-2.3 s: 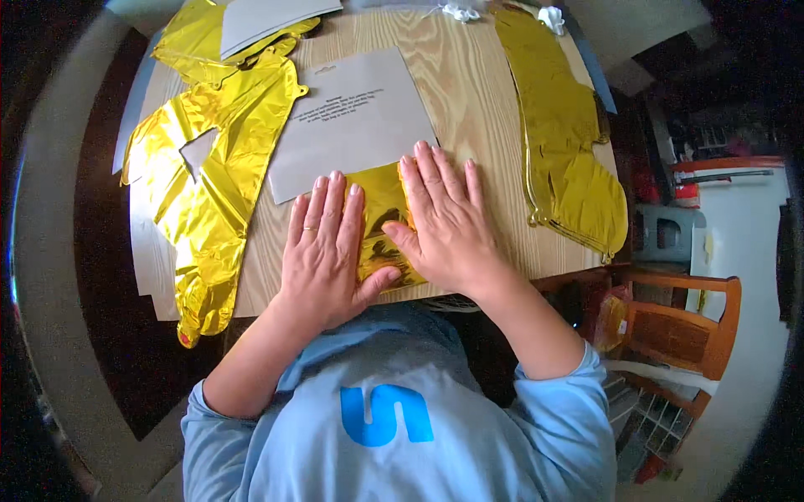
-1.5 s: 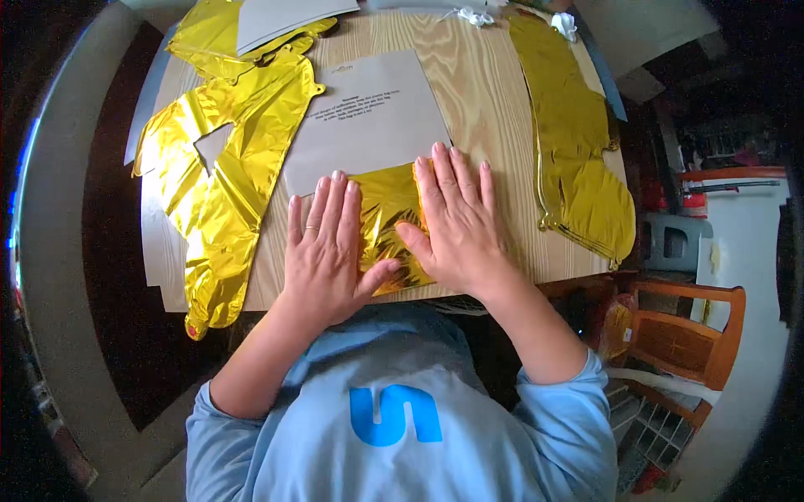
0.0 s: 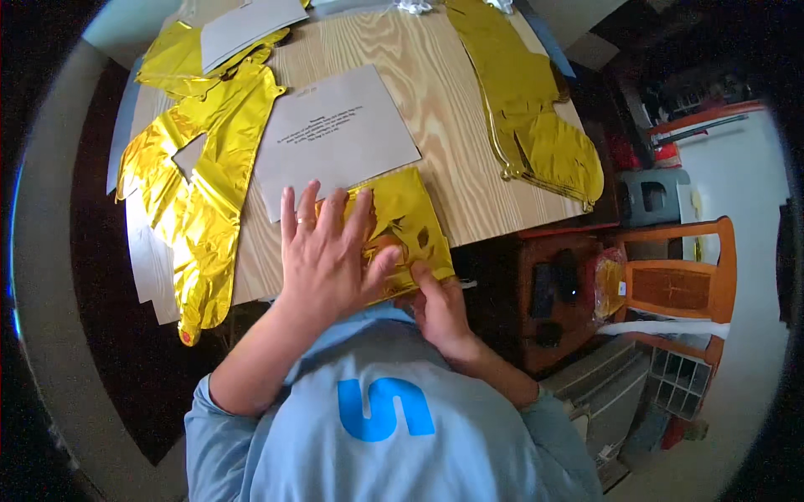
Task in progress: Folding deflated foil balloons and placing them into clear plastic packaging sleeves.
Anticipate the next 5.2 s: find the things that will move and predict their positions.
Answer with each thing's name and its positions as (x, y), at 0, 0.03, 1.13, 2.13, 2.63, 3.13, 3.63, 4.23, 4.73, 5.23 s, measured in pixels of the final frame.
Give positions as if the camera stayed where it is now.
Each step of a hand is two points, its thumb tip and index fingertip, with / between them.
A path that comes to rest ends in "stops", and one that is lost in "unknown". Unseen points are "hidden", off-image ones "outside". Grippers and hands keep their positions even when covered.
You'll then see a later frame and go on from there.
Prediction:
folded gold foil balloon: (387, 238) (387, 238) (394, 260) (381, 263) (376, 270) (369, 272) (393, 240) (387, 213) (364, 180) (353, 174)
clear plastic sleeve with backing card: (334, 138) (334, 138) (334, 138) (343, 137) (344, 141) (347, 145) stops
left hand: (393, 249)/(365, 191) (391, 238)/(367, 188) (397, 207)/(389, 212) (325, 205)/(322, 183) (318, 204)/(317, 186) (316, 206)/(320, 183) (325, 223)/(327, 188) (326, 223)/(324, 211) (320, 214)/(331, 191) (321, 215)/(330, 194)
right hand: (415, 267)/(401, 252) (416, 266)/(402, 253) (412, 281)/(402, 257) (402, 270)/(392, 244) (396, 272)/(382, 253) (387, 275)/(374, 253) (408, 249)/(401, 230) (392, 223)/(392, 201) (370, 179)/(363, 177) (381, 197)/(365, 184)

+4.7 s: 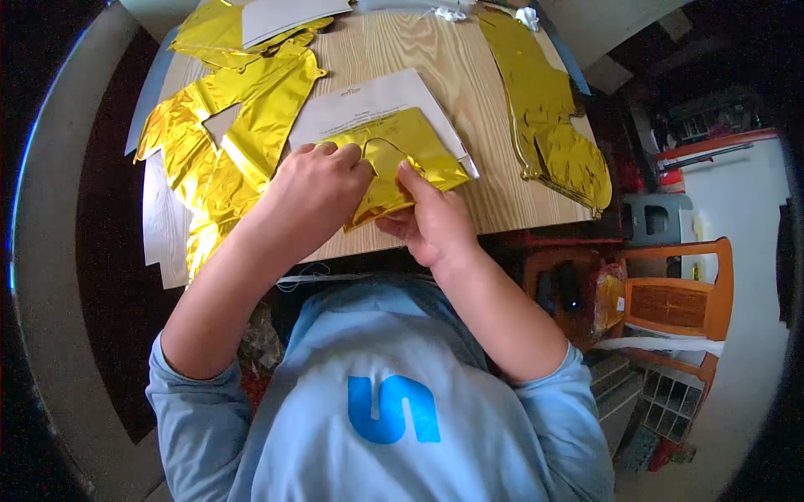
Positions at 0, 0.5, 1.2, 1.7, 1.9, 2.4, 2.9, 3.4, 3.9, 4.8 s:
folded gold foil balloon: (392, 166) (382, 159) (374, 143) (379, 134) (375, 135) stops
short white plastic straw: hidden hidden hidden hidden hidden hidden hidden (425, 11) (425, 11) (445, 83)
left hand: (351, 190)/(363, 169) (351, 191)/(362, 173) (356, 195)/(362, 180) (357, 194)/(366, 177) (360, 202)/(367, 179) (365, 190)/(354, 128) (358, 203)/(364, 149) (372, 207)/(374, 149) (373, 213)/(374, 156) (375, 199)/(377, 163)
right hand: (401, 163)/(392, 163) (409, 182)/(393, 169) (399, 179)/(385, 185) (398, 169)/(385, 173) (404, 176)/(389, 189) (414, 175)/(410, 115) (421, 181)/(411, 128) (425, 191)/(416, 135) (426, 38)/(429, 40) (457, 93)/(460, 81)

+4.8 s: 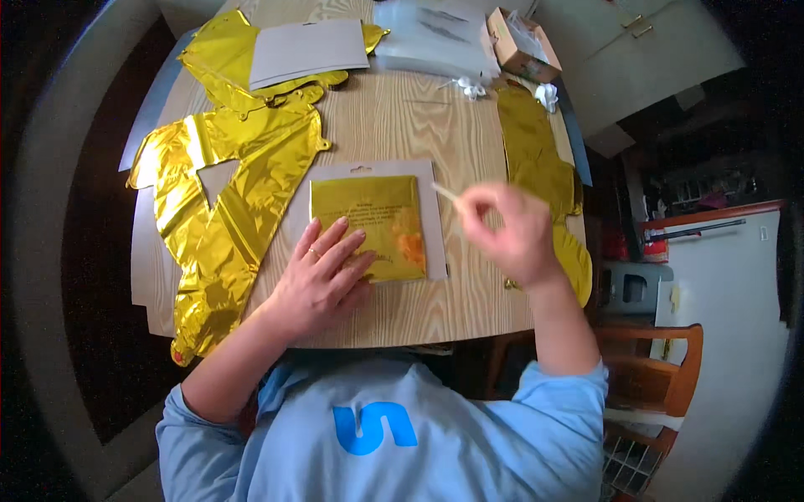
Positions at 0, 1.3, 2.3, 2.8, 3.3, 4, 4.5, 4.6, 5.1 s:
folded gold foil balloon: (367, 227) (367, 227) (382, 249) (373, 265) (373, 264) (371, 269) stops
clear plastic sleeve with backing card: (369, 220) (369, 220) (382, 244) (375, 260) (374, 261) (371, 265) stops
short white plastic straw: (450, 195) (428, 235) (440, 268) (433, 279) (432, 281) (432, 285) (428, 290) stops
thin clear adhesive backing strip: hidden hidden hidden hidden hidden (416, 326) (197, 347) (194, 356) (200, 355)
left hand: (361, 289)/(369, 255) (355, 281)/(363, 268) (390, 323)/(426, 299) (406, 341)/(430, 320) (404, 343)/(430, 321) (391, 349)/(408, 334) (225, 347)/(225, 347) (220, 350)/(221, 352) (223, 360)/(222, 363)
right hand: (460, 208)/(466, 197) (430, 271)/(435, 247) (450, 325)/(454, 313) (450, 338)/(457, 333) (450, 341)/(459, 332) (425, 339)/(437, 332) (426, 339)/(435, 336) (427, 340)/(436, 336) (435, 346)/(445, 340)

